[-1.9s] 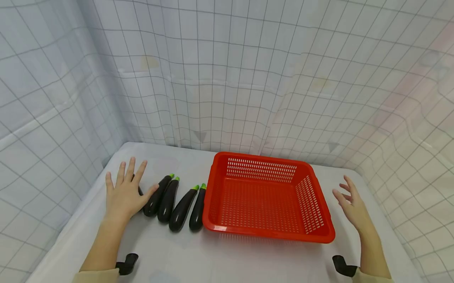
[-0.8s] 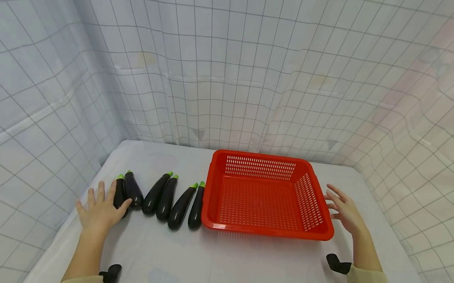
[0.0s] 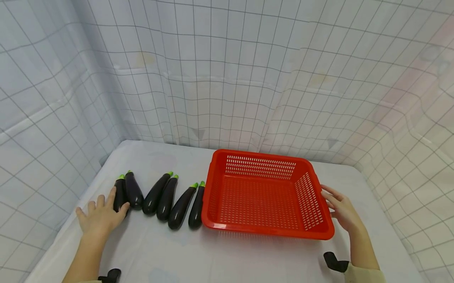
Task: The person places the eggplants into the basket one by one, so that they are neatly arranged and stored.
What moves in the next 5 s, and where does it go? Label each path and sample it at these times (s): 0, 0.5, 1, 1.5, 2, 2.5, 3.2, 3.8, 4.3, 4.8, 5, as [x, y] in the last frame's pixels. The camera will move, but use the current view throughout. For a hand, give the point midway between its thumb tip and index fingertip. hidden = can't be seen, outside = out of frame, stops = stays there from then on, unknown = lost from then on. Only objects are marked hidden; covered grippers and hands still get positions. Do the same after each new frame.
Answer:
dark purple eggplant: [120, 196] [120, 196] [119, 196] [119, 195] [117, 195] [119, 189] [152, 170] [189, 164] [220, 169] [249, 176] [261, 180]
left hand: [116, 193] [117, 195] [115, 196] [117, 198] [116, 197] [119, 190] [151, 174] [187, 168] [219, 173] [247, 182] [259, 186]

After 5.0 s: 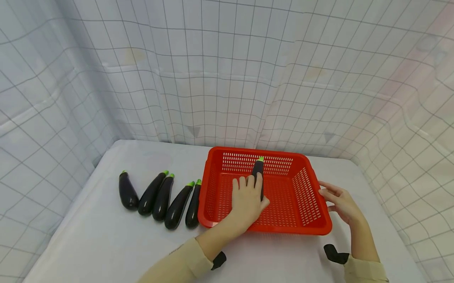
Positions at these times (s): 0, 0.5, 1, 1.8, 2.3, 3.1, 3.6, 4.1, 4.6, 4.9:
dark purple eggplant: [258, 178] [280, 183] [289, 184] [290, 192] [289, 195] [291, 196] stops
left hand: [255, 184] [278, 189] [290, 189] [292, 196] [292, 200] [294, 201] [296, 199] [295, 193] [287, 194] [276, 193]

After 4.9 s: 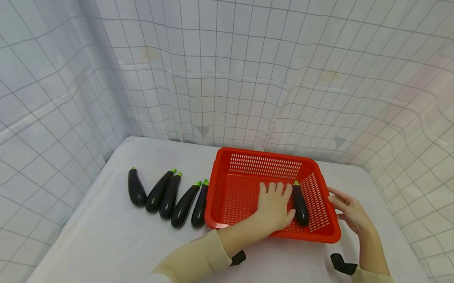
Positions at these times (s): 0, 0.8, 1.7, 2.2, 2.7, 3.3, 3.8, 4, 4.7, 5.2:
dark purple eggplant: [136, 188] [136, 188] [136, 188] [136, 188] [136, 188] [137, 187] [132, 188] [132, 188] [132, 184] [148, 172]
left hand: [284, 197] [235, 188] [185, 178] [148, 177] [129, 181] [131, 183] [130, 187] [131, 187] [131, 184] [146, 175]

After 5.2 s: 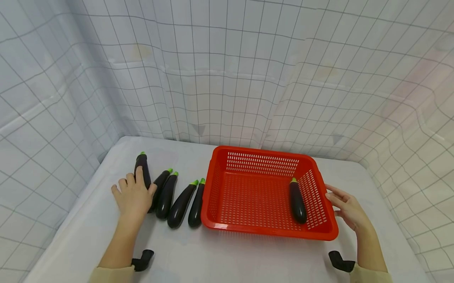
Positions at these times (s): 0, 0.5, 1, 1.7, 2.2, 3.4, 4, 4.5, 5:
dark purple eggplant: [143, 173] [166, 167] [195, 164] [234, 174] [255, 183] [284, 192] [283, 196] stops
left hand: [140, 176] [164, 170] [192, 168] [231, 180] [254, 187] [284, 197] [284, 197] [284, 199] [284, 203]

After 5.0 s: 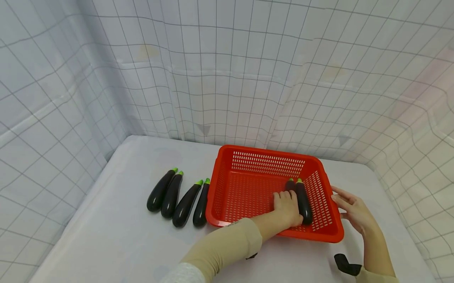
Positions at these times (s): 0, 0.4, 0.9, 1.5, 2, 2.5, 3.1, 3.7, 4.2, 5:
left hand: [289, 204] [290, 203] [291, 197] [273, 196] [251, 194] [217, 181] [178, 178] [154, 187] [153, 192] [152, 192]

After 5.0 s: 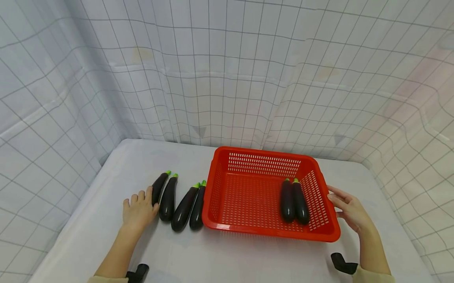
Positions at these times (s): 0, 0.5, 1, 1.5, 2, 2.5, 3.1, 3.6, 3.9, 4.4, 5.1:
dark purple eggplant: [155, 193] [154, 191] [159, 183] [173, 173] [199, 165] [229, 169] [255, 178] [268, 183] [271, 186] [271, 191] [271, 194]
left hand: [148, 195] [147, 192] [154, 187] [168, 176] [194, 169] [223, 173] [251, 182] [266, 186] [270, 188] [273, 194] [270, 196]

